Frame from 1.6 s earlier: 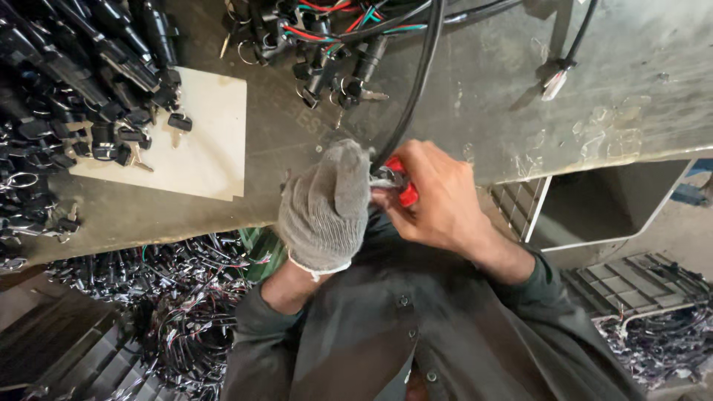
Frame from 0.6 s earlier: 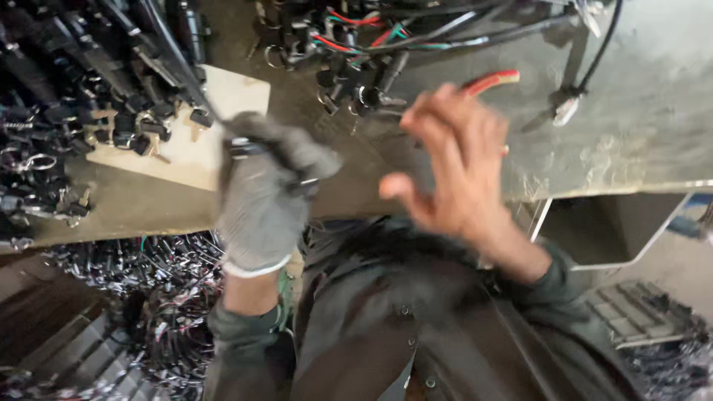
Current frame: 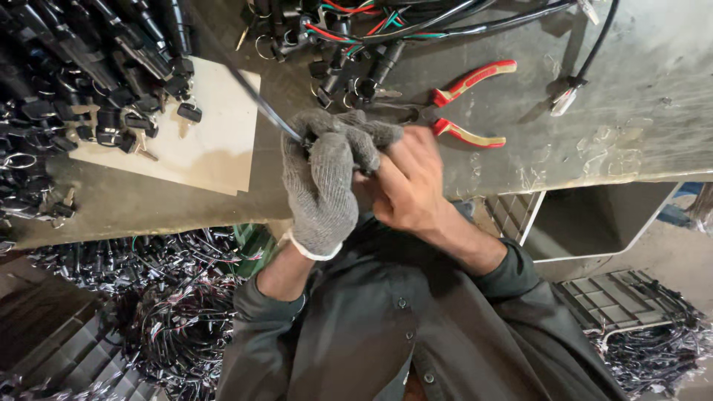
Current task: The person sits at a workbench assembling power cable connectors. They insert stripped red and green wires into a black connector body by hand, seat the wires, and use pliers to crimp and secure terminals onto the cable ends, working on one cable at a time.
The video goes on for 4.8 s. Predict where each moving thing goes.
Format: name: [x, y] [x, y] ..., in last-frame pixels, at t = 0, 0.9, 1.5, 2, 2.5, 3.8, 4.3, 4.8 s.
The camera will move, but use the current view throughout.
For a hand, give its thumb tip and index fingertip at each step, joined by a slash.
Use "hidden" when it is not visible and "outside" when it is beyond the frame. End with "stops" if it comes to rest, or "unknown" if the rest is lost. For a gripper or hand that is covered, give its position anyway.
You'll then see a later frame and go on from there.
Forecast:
black cable with key switch: [284, 128] [382, 118] hidden hidden hidden hidden hidden hidden
black cable with key switch: [610, 18] [610, 18] [610, 18] outside [429, 191] [521, 325] [329, 97] [322, 192]
left hand: [349, 146]/[346, 139] [458, 167]/[445, 147] [416, 201]/[419, 160] [417, 202]/[405, 164] [421, 231]/[415, 214] [471, 290]/[481, 279] [353, 140]/[355, 114] [366, 201]/[338, 153]
right hand: [363, 174]/[370, 159] [441, 185]/[430, 189] outside [653, 20]/[635, 42] [461, 138]/[416, 126] outside/[623, 330] [405, 138]/[413, 60] [389, 187]/[381, 153]

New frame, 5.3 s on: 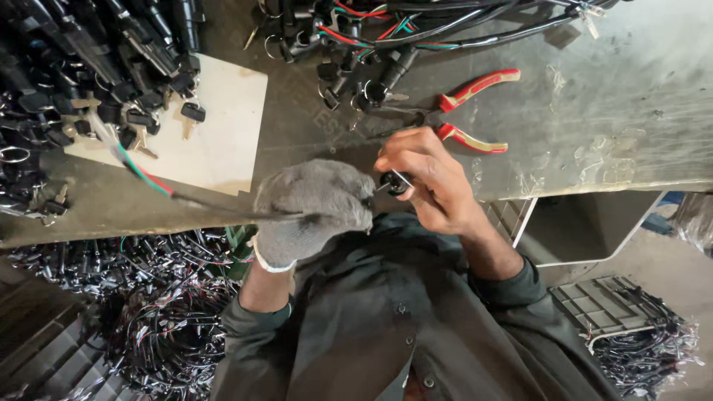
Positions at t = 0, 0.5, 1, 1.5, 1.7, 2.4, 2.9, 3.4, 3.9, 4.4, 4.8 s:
red and yellow pliers: [448, 116] [448, 116] [448, 116] [448, 116] [448, 116] [448, 116] [526, 156] [426, 172] [424, 181] [424, 189] [427, 201]
black cable with key switch: [306, 214] [324, 211] [326, 173] [363, 157] [348, 167] [339, 107] [422, 145] [415, 155] [415, 166] [419, 160] [439, 207]
left hand: [351, 217]/[341, 199] [372, 209]/[353, 185] [376, 197]/[360, 170] [398, 210]/[398, 168] [393, 213]/[404, 180] [354, 169]/[342, 144] [376, 192]/[394, 173] [384, 205]/[382, 146] [403, 210]/[374, 154] [376, 192]/[380, 159] [410, 247]/[426, 183]
right hand: [398, 185]/[387, 162] [394, 195]/[379, 166] [389, 195]/[381, 162] [394, 191]/[375, 186] [394, 209]/[375, 204] [380, 225]/[408, 146] [448, 159]/[451, 134] [380, 166]/[424, 150] [386, 172]/[416, 162] [418, 188]/[427, 169] [386, 182]/[412, 169]

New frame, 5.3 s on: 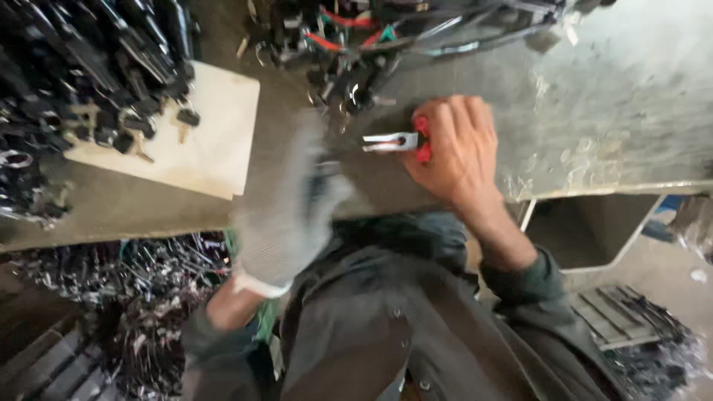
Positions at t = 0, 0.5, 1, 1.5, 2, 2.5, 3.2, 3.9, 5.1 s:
red and yellow pliers: [414, 141] [435, 119] [435, 119] [435, 119] [435, 119] [435, 119] [435, 119] [435, 119] [436, 125]
black cable with key switch: hidden hidden [434, 170] [384, 231] [424, 232] [414, 166] [324, 183] [357, 146] [365, 120]
left hand: [350, 177]/[312, 110] [295, 114]/[244, 52] [393, 228]/[393, 211] [307, 159]/[311, 146] [398, 223]/[412, 199] [384, 198]/[393, 184] [363, 189]/[346, 161] [381, 190]/[372, 146] [342, 165]/[350, 144]
right hand: [398, 149]/[420, 120] outside [467, 84]/[414, 93] [354, 274]/[371, 257] [446, 258]/[420, 210] outside [383, 183]/[376, 145] [384, 181]/[377, 182] [419, 154]/[452, 112]

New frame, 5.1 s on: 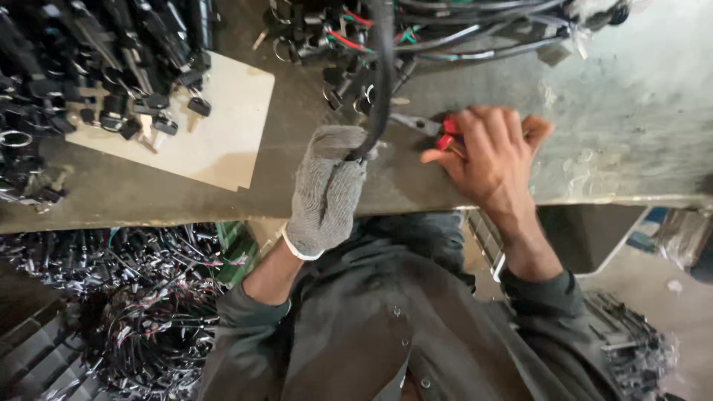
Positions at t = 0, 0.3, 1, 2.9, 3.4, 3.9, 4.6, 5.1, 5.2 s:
red and yellow pliers: [443, 130] [424, 169] [414, 177] [450, 117] stops
black cable with key switch: [378, 120] [431, 173] [400, 164] hidden hidden hidden hidden hidden hidden
black cable with key switch: hidden hidden hidden hidden [451, 157] [375, 219] [482, 251] [338, 127] [338, 162]
left hand: [352, 164]/[361, 144] [371, 206]/[381, 162] [392, 211]/[365, 154] [264, 106]/[207, 33] [409, 221]/[407, 197] [349, 188]/[355, 156] [481, 273]/[459, 224] [369, 178]/[381, 163] [368, 174]/[374, 151]
right hand: [424, 157]/[459, 118] [405, 177]/[417, 157] [381, 171]/[413, 160] unknown

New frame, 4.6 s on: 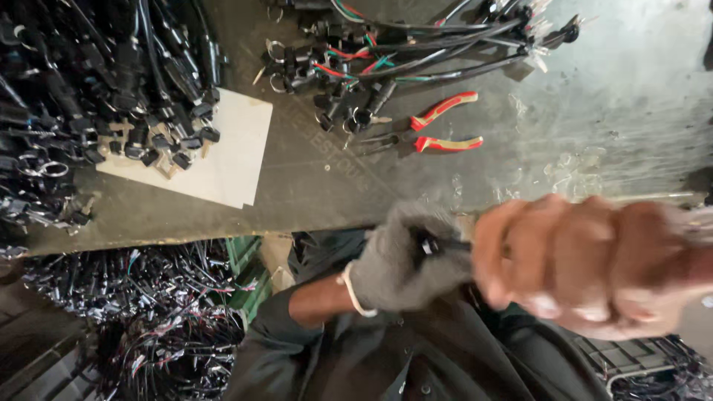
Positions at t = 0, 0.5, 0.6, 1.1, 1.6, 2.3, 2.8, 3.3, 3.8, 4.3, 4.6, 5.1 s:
red and yellow pliers: [421, 134] [421, 134] [421, 134] [421, 134] [421, 134] [421, 134] [421, 134] [421, 134] [432, 185] [407, 197] [399, 195] [413, 211]
black cable with key switch: [459, 247] [327, 147] [332, 179] [327, 194] [324, 198] [329, 205] [322, 226] [320, 133] [410, 181] [415, 190] [395, 184] [414, 190]
left hand: [466, 273]/[443, 229] [358, 191]/[369, 177] [358, 188]/[362, 167] [359, 196]/[355, 180] [384, 208]/[372, 183] [384, 212]/[385, 181] [382, 245]/[386, 222] [337, 175]/[349, 150] [386, 237]/[377, 191] [385, 250]/[374, 171] [391, 235]/[362, 172] [393, 233]/[364, 182]
right hand: outside/[615, 297] [380, 222]/[391, 138] [369, 200]/[392, 150] [389, 200]/[381, 168] [387, 204]/[381, 176] [387, 204]/[378, 204] [380, 239]/[379, 244] [375, 210]/[401, 136] [412, 189]/[411, 172] [391, 185]/[408, 175] [396, 203]/[392, 180] [393, 209]/[410, 195]

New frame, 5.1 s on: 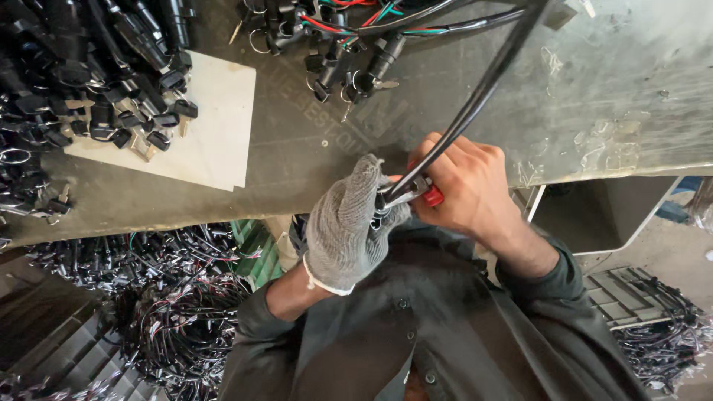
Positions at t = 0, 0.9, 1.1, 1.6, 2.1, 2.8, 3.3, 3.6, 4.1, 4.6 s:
red and yellow pliers: [423, 189] [423, 189] [420, 190] [412, 153] [434, 112] stops
black cable with key switch: [426, 164] [436, 159] [463, 209] [345, 178] hidden hidden hidden hidden hidden hidden
black cable with key switch: hidden hidden hidden hidden outside [348, 190] [361, 161] [416, 182] [427, 176] [327, 171]
left hand: [400, 210]/[368, 158] [394, 201]/[378, 149] [405, 249]/[417, 184] [359, 176]/[327, 119] [276, 103]/[208, 28] [348, 173]/[359, 164] [344, 190]/[368, 177] [463, 258]/[467, 221] [364, 217]/[404, 193] [374, 186]/[370, 163]
right hand: [400, 182]/[420, 168] [404, 183]/[414, 162] [382, 190]/[413, 170] [402, 145]/[416, 124] outside [366, 261]/[355, 257] [378, 192]/[368, 160] [620, 283]/[495, 270] [618, 76]/[615, 53] [417, 187]/[394, 157]

